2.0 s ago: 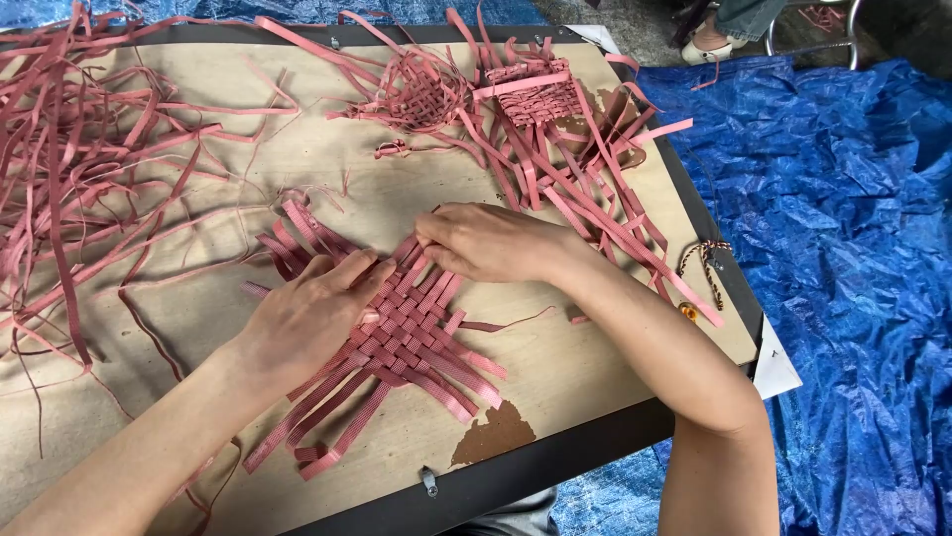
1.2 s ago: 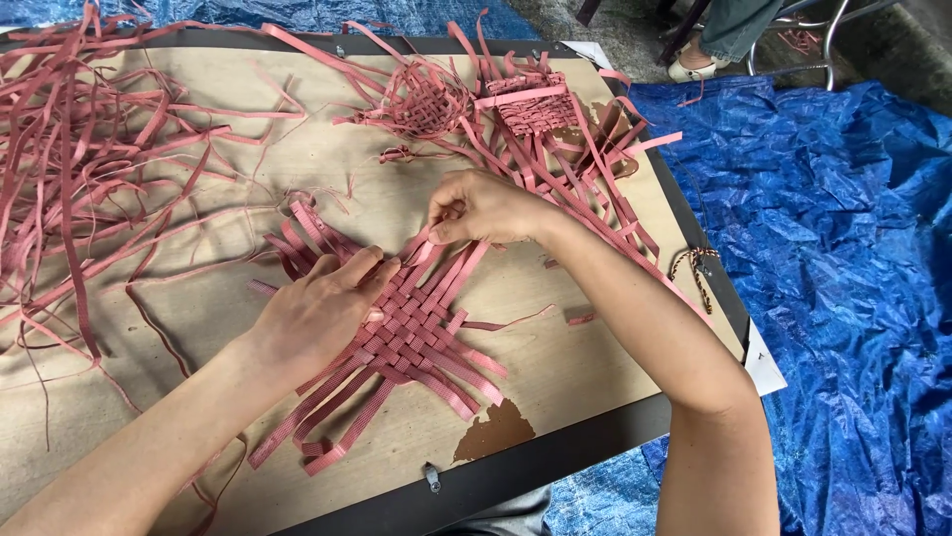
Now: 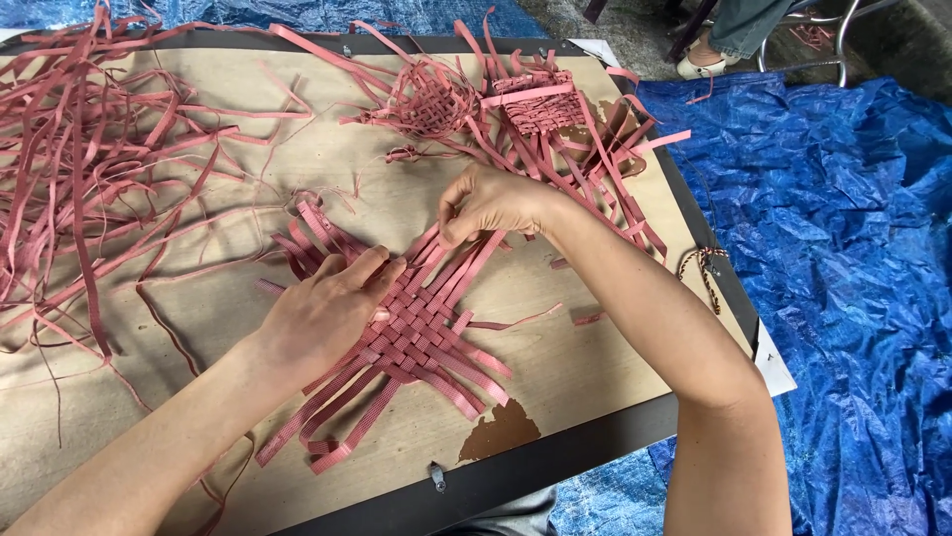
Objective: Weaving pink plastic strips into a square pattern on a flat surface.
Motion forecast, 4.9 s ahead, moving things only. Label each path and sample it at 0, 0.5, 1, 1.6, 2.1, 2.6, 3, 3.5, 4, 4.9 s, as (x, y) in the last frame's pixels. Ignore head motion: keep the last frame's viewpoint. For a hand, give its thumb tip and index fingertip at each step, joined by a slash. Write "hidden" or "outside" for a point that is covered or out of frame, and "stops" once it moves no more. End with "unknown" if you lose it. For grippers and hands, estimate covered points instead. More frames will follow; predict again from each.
left hand: (383, 317)/(388, 276) (385, 314)/(392, 273) (382, 316)/(390, 273) (380, 317)/(390, 274) (376, 313)/(391, 279) (381, 312)/(408, 261) (385, 317)/(404, 283) (385, 316)/(405, 284) (380, 312)/(401, 267) (386, 311)/(411, 284)
right hand: (436, 249)/(440, 236) (442, 240)/(444, 235) (439, 252)/(445, 250) (415, 217)/(422, 220) (443, 290)/(428, 284) (440, 311)/(434, 287) (455, 300)/(445, 296) (469, 271)/(455, 283) (461, 260)/(444, 289) (453, 264)/(460, 251)

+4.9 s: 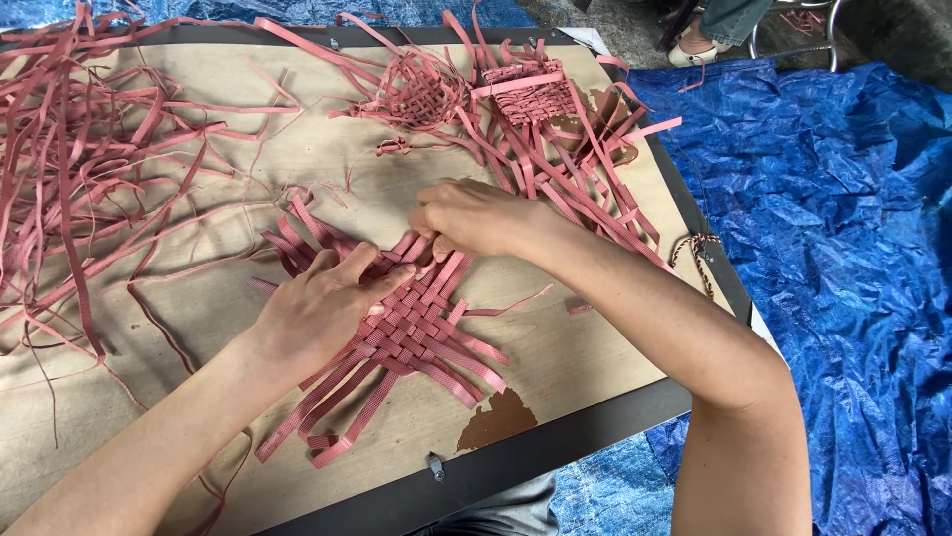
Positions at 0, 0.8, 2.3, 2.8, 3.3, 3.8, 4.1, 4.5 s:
left hand: (373, 304)/(398, 277) (374, 306)/(400, 277) (372, 302)/(400, 273) (369, 300)/(400, 275) (369, 301)/(396, 269) (362, 292)/(401, 274) (356, 287)/(403, 276) (354, 289)/(410, 279)
right hand: (440, 256)/(446, 242) (450, 250)/(469, 253) (435, 274)/(436, 272) (444, 284)/(425, 265) (450, 274)/(434, 274) (438, 272)/(424, 262) (438, 277)/(435, 271) (430, 267)/(439, 253)

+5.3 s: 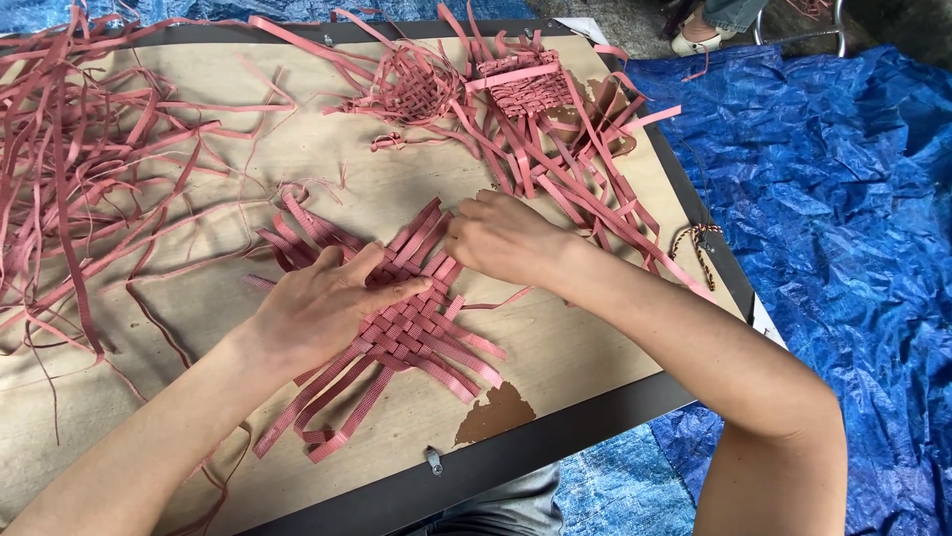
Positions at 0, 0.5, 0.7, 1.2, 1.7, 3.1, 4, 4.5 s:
left hand: (355, 293)/(418, 291) (419, 333)/(434, 279) (418, 336)/(434, 278) (417, 340)/(431, 279) (418, 340)/(434, 280) (408, 340)/(408, 297) (411, 347)/(416, 291) (413, 349)/(420, 289)
right hand: (468, 244)/(471, 253) (491, 260)/(484, 250) (483, 260)/(484, 253) (485, 272)/(488, 279) (471, 290)/(485, 300) (421, 333)/(447, 317) (438, 294)/(452, 293) (448, 298)/(458, 300)

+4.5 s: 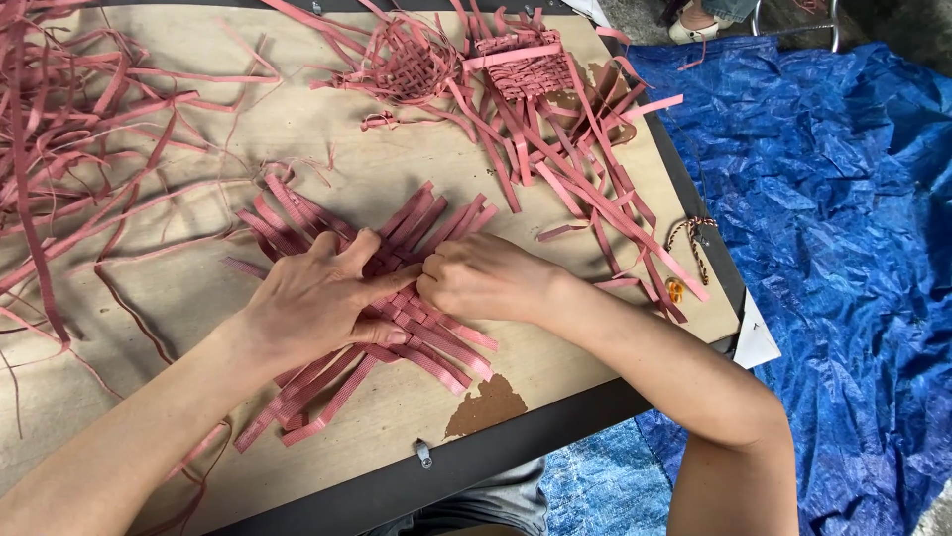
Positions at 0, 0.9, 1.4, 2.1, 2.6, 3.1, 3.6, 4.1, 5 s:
left hand: (403, 341)/(411, 278) (401, 345)/(398, 289) (402, 356)/(411, 271) (397, 369)/(418, 263) (397, 365)/(421, 265) (400, 368)/(405, 280) (402, 368)/(412, 272) (405, 366)/(422, 263) (405, 365)/(416, 270)
right hand: (440, 288)/(450, 291) (428, 350)/(432, 322) (449, 297)/(457, 286) (451, 296)/(453, 293) (453, 284)/(465, 298) (424, 257)/(436, 280) (425, 263)/(407, 244) (445, 297)/(447, 290) (441, 298)/(435, 288)

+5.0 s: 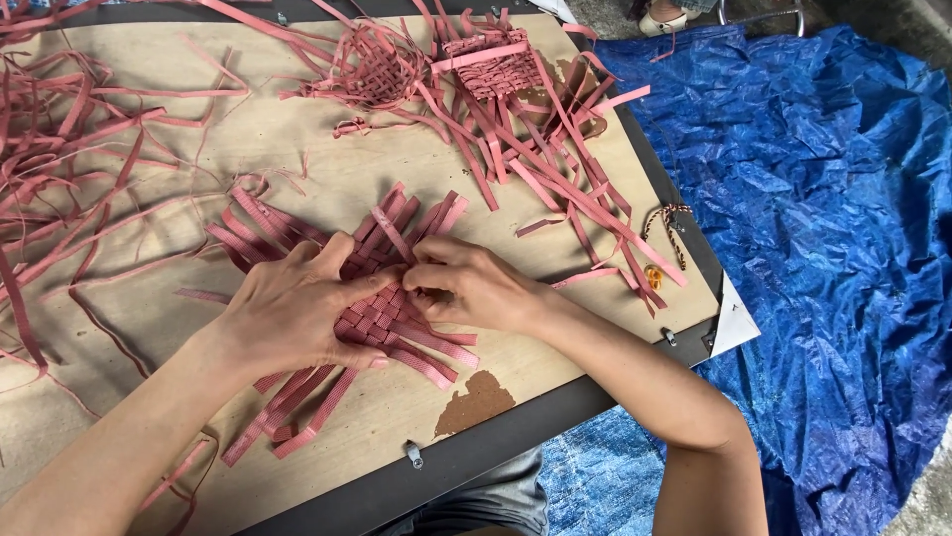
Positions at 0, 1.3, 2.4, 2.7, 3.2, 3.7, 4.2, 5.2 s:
left hand: (386, 371)/(393, 275) (381, 372)/(391, 284) (383, 370)/(384, 281) (383, 371)/(380, 286) (382, 374)/(365, 299) (386, 365)/(386, 280) (386, 363)/(393, 269) (386, 366)/(391, 273)
right hand: (419, 301)/(413, 292) (408, 276)/(408, 281) (412, 287)/(378, 273) (411, 288)/(394, 279) (402, 291)/(402, 298) (418, 285)/(400, 284) (421, 315)/(430, 304) (410, 281)/(424, 240)

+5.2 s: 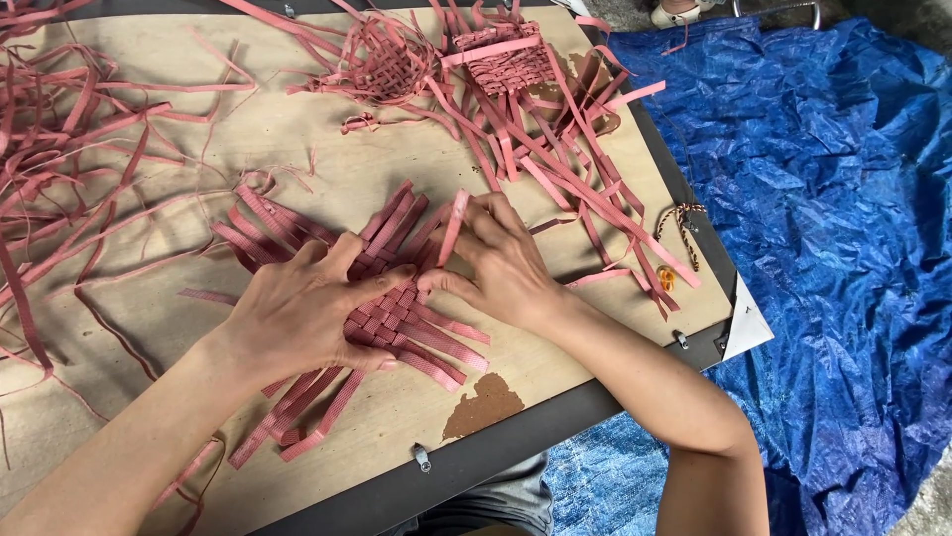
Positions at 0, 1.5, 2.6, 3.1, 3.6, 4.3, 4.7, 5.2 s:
left hand: (397, 371)/(403, 275) (396, 375)/(404, 271) (393, 374)/(414, 285) (390, 370)/(406, 287) (392, 376)/(362, 251) (398, 375)/(359, 249) (254, 275)/(210, 294) (277, 305)/(277, 320)
right hand: (423, 284)/(437, 242) (423, 291)/(437, 268) (432, 274)/(431, 268) (420, 279)/(411, 267) (419, 276)/(412, 269) (419, 297)/(404, 279) (419, 289)/(399, 284) (413, 288)/(421, 288)

